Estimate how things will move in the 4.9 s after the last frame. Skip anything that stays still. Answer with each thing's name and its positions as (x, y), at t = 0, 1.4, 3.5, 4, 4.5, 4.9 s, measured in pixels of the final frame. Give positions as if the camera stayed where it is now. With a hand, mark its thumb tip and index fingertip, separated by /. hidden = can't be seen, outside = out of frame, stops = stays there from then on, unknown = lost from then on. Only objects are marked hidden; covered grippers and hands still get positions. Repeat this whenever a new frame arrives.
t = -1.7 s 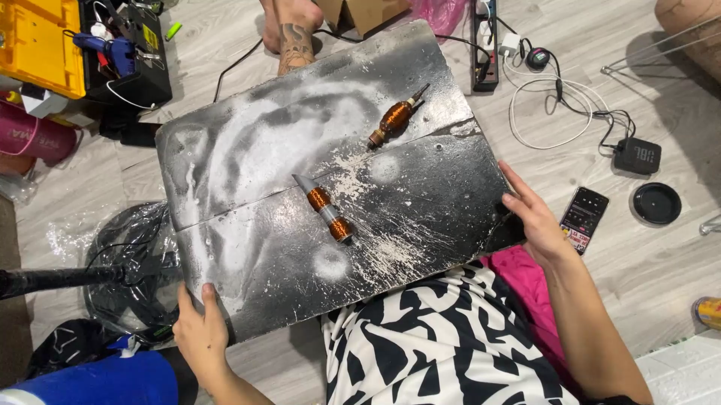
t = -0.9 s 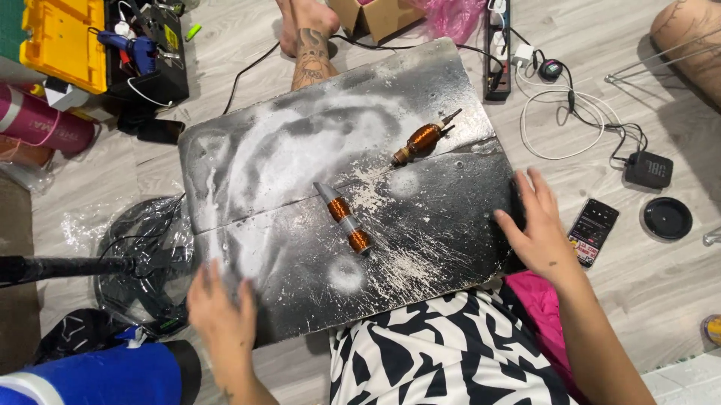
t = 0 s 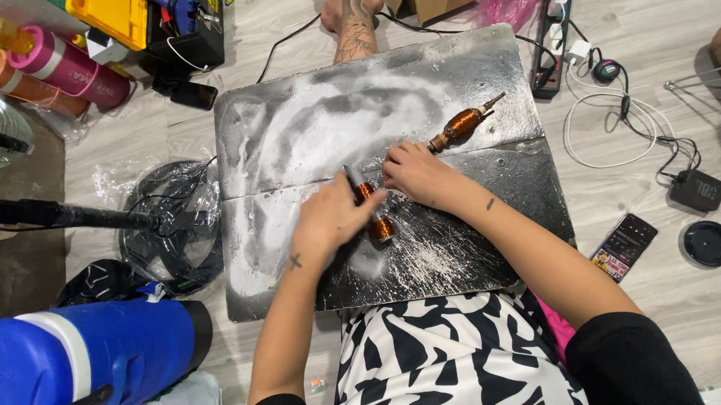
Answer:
gray pipe wound with copper wire: (367, 202) (377, 173) (365, 172) stops
left hand: (385, 191)/(345, 187) (361, 170)/(377, 149) unknown
right hand: (384, 180)/(395, 177) (390, 161)/(390, 159) (613, 212)/(607, 185) unknown

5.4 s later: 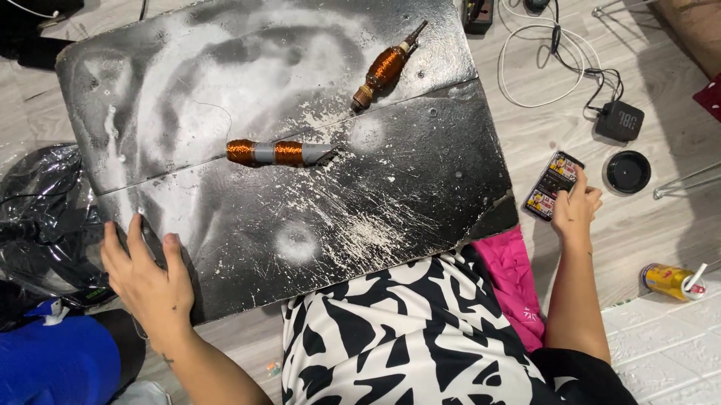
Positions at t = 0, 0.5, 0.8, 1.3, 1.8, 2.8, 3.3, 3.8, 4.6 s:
gray pipe wound with copper wire: (277, 152) (277, 152) (277, 152) (277, 152) (279, 163) (265, 140) (233, 121) (237, 118) (264, 142)
left hand: (170, 237)/(137, 218) (170, 240)/(137, 222) (164, 244)/(125, 224) (275, 201)/(275, 170) (294, 176)/(288, 145) (275, 148)/(272, 118) (249, 129)/(225, 96) (244, 128)/(232, 96) (267, 135)/(275, 121)
right hand: (564, 196)/(576, 167) (563, 196)/(579, 167) (602, 184)/(629, 157) (365, 167)/(346, 145) (320, 167)/(313, 155) (287, 85)/(288, 83) (278, 125)/(272, 135) (265, 138)/(270, 137) (285, 109)/(278, 112)

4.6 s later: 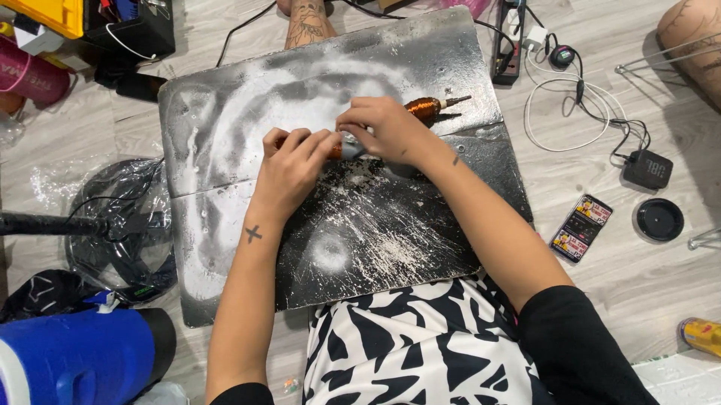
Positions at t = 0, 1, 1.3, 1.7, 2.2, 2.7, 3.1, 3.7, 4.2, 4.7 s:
gray pipe wound with copper wire: (326, 146) (300, 128) (300, 133) (308, 145) (316, 142) (308, 139) (317, 153) (323, 160) (318, 165) (314, 172)
smartphone with lit screen: (581, 227) (581, 227) (581, 227) (581, 227) (581, 227) (581, 227) (581, 227) (582, 224) (642, 166) (575, 145)
left hand: (329, 141)/(338, 129) (311, 132)/(301, 109) (306, 131)/(309, 120) (320, 141)/(326, 138) (328, 144)/(335, 136) (320, 140)/(325, 127) (317, 168)/(330, 142) (322, 177)/(333, 152) (320, 184)/(330, 152) (338, 185)/(341, 153)
right hand: (344, 123)/(338, 125) (333, 150)/(334, 154) (330, 154)/(335, 155) (339, 133)/(340, 132) (343, 118)/(342, 123) (363, 119)/(365, 118) (593, 139)/(598, 129) (555, 234)/(610, 236) (585, 187)/(682, 161) (511, 180)/(604, 131)

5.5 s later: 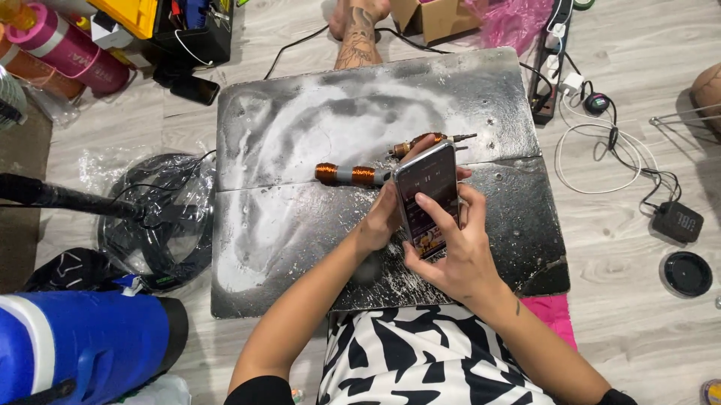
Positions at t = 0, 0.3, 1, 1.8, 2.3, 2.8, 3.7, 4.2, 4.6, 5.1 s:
smartphone with lit screen: (429, 200) (426, 200) (422, 194) (415, 198) (417, 199) (421, 198) stops
left hand: (389, 183)/(434, 132) (388, 183)/(431, 133) (383, 167)/(433, 134) (383, 194)/(416, 127) (386, 192)/(421, 125) (393, 196)/(425, 130) (396, 199)/(430, 133) stops
right hand: (405, 240)/(415, 194) (403, 240)/(422, 190) (394, 246)/(441, 186) (408, 245)/(445, 184) (408, 242)/(444, 181) (407, 239)/(435, 179) (409, 232)/(417, 186) (413, 229)/(415, 183) (417, 230)/(430, 180) (415, 230)/(432, 182)

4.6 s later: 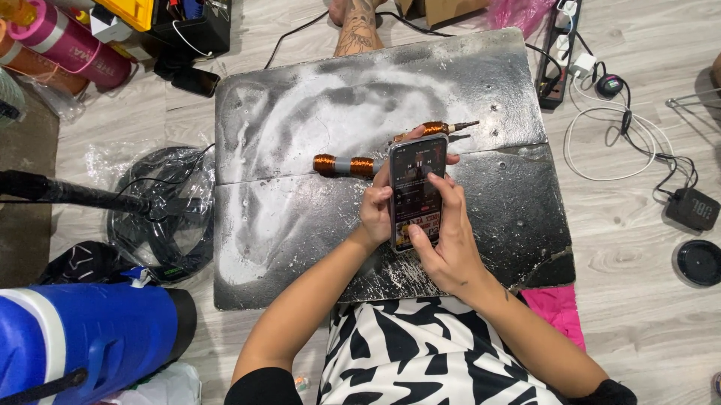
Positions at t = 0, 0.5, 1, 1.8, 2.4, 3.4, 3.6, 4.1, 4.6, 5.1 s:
right hand: (413, 225)/(426, 174) (411, 225)/(428, 176) (409, 226)/(428, 175) (409, 225)/(428, 172) (409, 226)/(416, 179) (409, 226)/(415, 177) (410, 225)/(418, 177) (411, 227)/(433, 176) (410, 227)/(444, 168) (407, 230)/(448, 167)

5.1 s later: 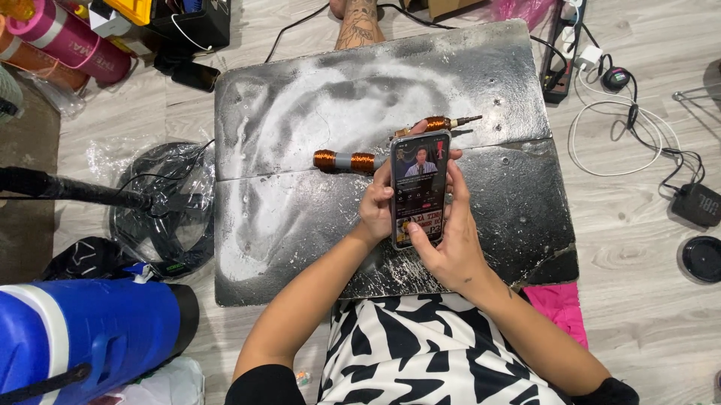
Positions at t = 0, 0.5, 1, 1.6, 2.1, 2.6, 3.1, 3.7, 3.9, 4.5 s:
smartphone with lit screen: (420, 189) (419, 189) (418, 190) (418, 189) (423, 188) (669, 209) (615, 259) stops
left hand: (392, 192)/(426, 120) (392, 197)/(426, 119) (393, 195)/(427, 119) (396, 186)/(427, 120) (411, 193)/(435, 118) (356, 174)/(369, 151) (383, 174)/(387, 152) (371, 165)/(372, 144) (372, 165)/(371, 145) (378, 171)/(373, 149)
right hand: (409, 227)/(451, 164) (412, 226)/(455, 163) (411, 227)/(454, 163) (398, 231)/(452, 159) (404, 232)/(478, 153) (649, 218)/(675, 219) (591, 270)/(664, 246) (592, 266)/(657, 248) (609, 263)/(669, 240) (469, 143)/(460, 121)

